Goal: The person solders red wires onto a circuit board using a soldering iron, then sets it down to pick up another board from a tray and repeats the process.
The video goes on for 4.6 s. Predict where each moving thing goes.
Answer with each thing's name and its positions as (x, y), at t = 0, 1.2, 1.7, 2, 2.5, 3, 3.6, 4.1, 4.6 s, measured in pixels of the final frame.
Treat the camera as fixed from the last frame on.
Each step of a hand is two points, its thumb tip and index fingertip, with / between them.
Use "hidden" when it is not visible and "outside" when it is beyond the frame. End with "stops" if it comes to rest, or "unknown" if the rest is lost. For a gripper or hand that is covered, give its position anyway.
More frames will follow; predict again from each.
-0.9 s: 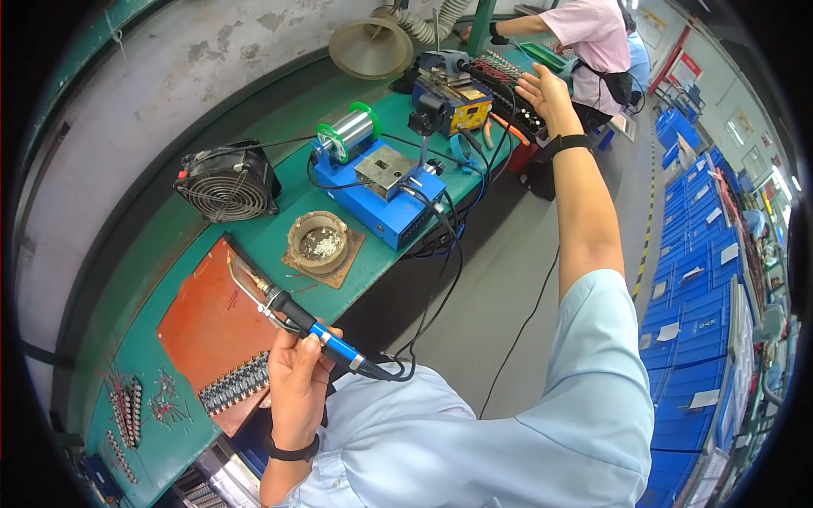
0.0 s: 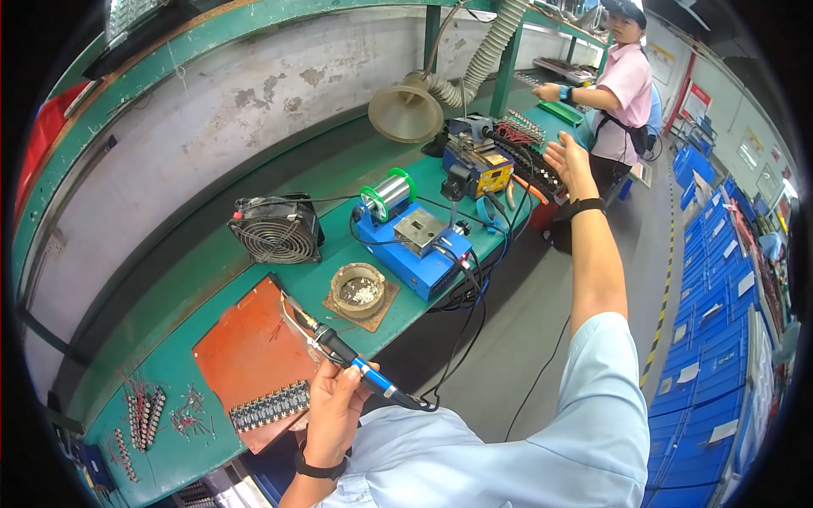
blue and black soldering iron: (340, 348) (342, 349) (328, 360) (312, 360) (324, 358) (312, 359) stops
circuit board strip with red wires: hidden (572, 114) (374, 238) (386, 304) (395, 340) (404, 346) (396, 358) stops
left hand: (351, 368)/(356, 358) (355, 369)/(360, 358) (346, 379)/(349, 366) (334, 380)/(334, 359) (343, 381)/(344, 357) (333, 380)/(334, 360) stops
right hand: (561, 132)/(558, 139) (581, 126)/(576, 118) (363, 256)/(354, 232) (378, 311)/(370, 289) (383, 356)/(376, 335) (416, 358)/(399, 343) (407, 370)/(389, 365) (402, 363)/(391, 366) (400, 356)/(406, 368)

